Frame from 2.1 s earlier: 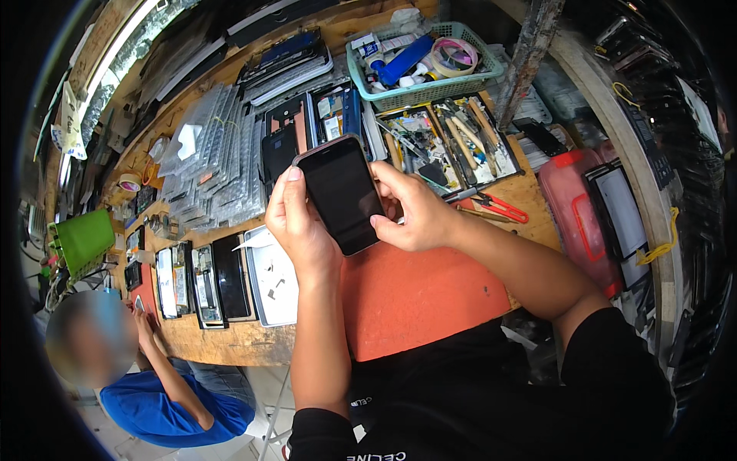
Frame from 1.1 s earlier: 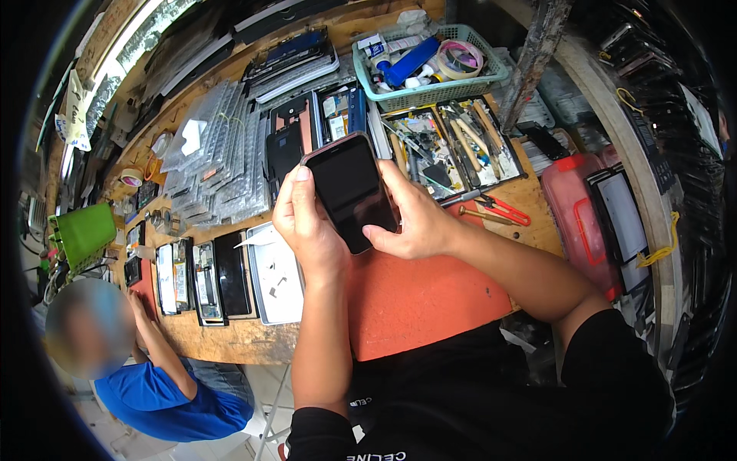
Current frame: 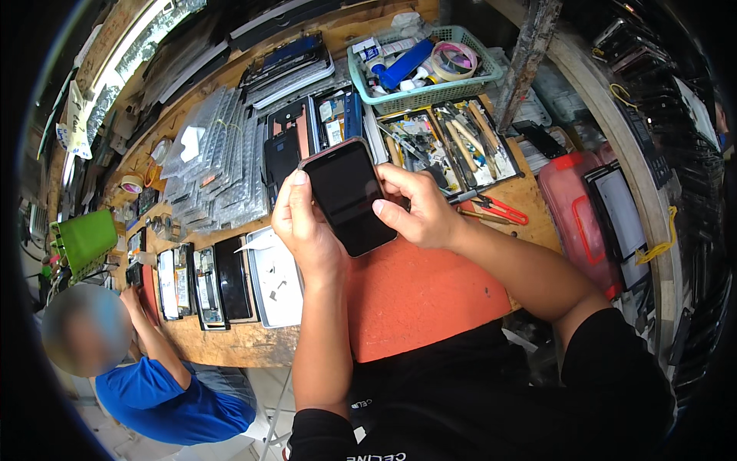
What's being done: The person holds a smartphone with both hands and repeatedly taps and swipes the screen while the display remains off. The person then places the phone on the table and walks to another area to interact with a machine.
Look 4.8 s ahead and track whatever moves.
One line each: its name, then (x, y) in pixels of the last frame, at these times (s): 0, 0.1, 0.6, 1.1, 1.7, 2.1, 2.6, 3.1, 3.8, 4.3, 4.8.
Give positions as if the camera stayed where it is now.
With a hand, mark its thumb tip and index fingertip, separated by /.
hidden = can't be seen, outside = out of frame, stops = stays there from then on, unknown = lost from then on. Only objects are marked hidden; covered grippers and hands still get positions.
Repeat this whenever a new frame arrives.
right hand: (377, 207)/(378, 195) (379, 209)/(376, 193) (378, 214)/(367, 193) (380, 215)/(370, 191) (383, 217)/(364, 186) (381, 227)/(358, 189) (378, 229)/(352, 177) (381, 228)/(357, 189) (382, 229)/(360, 180) (384, 231)/(357, 179) (376, 231)/(352, 182)

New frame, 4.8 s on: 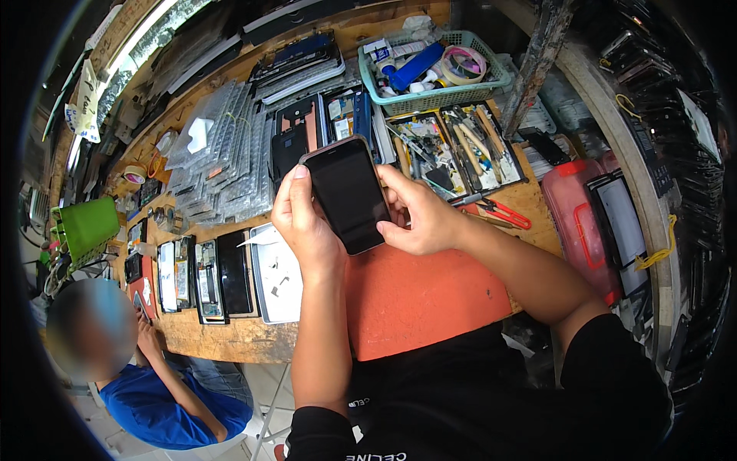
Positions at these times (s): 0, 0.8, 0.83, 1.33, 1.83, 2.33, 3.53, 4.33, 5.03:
black smartphone: (350, 195) (350, 198) (350, 199) (350, 194) (350, 194) (350, 194) (356, 195) (346, 193) (382, 168)
left hand: (297, 170)/(319, 159) (297, 173)/(318, 164) (297, 173)/(319, 165) (303, 170)/(322, 162) (300, 170)/(320, 161) (298, 170)/(320, 161) (306, 167)/(326, 161) (297, 166)/(314, 161) (327, 159)/(337, 153)
right hand: (382, 229)/(361, 180) (387, 234)/(363, 177) (387, 234)/(362, 177) (389, 228)/(368, 178) (389, 229)/(366, 179) (383, 230)/(361, 179) (379, 209)/(384, 201) (380, 194)/(370, 174) (409, 152)/(399, 149)

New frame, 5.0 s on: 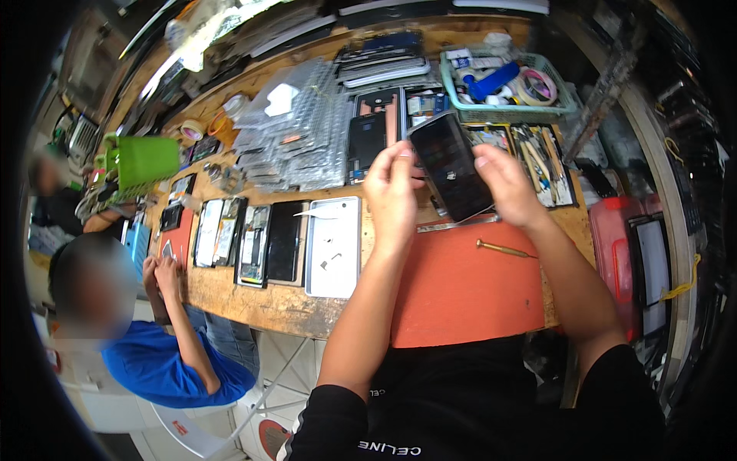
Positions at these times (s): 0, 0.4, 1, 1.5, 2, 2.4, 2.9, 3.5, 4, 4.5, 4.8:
black smartphone: (451, 167) (512, 144) hidden hidden hidden hidden hidden hidden hidden hidden hidden
left hand: (403, 148)/(411, 145) (431, 236)/(435, 225) (342, 399)/(333, 389) (329, 408)/(326, 398) (357, 429)/(357, 425) outside outside outside outside unknown
right hand: (478, 157)/(468, 153) (528, 130)/(522, 135) (461, 182)/(456, 175) (441, 280)/(429, 270) (435, 286)/(428, 271) (255, 385)/(253, 380) outside outside outside outside unknown

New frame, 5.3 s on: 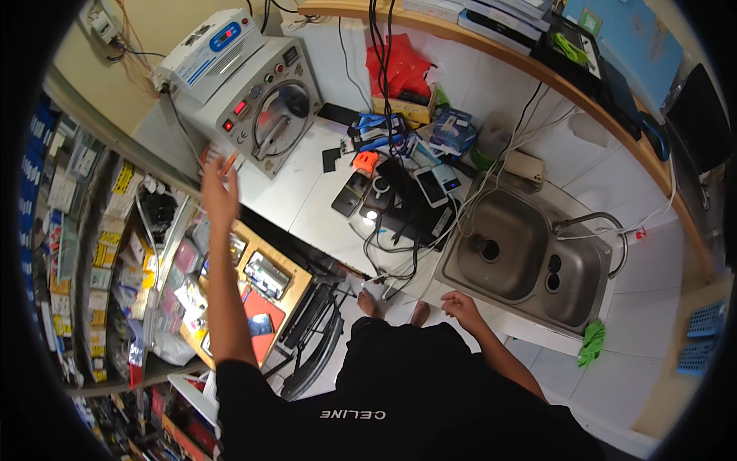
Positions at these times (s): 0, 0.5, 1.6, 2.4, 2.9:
left hand: (234, 171)/(225, 156) (225, 129)/(211, 114) (189, 135)/(197, 98) (200, 124)/(200, 95) (205, 121)/(207, 96)
right hand: (442, 307)/(440, 300) (440, 269)/(441, 264) (428, 256)/(430, 251) stops

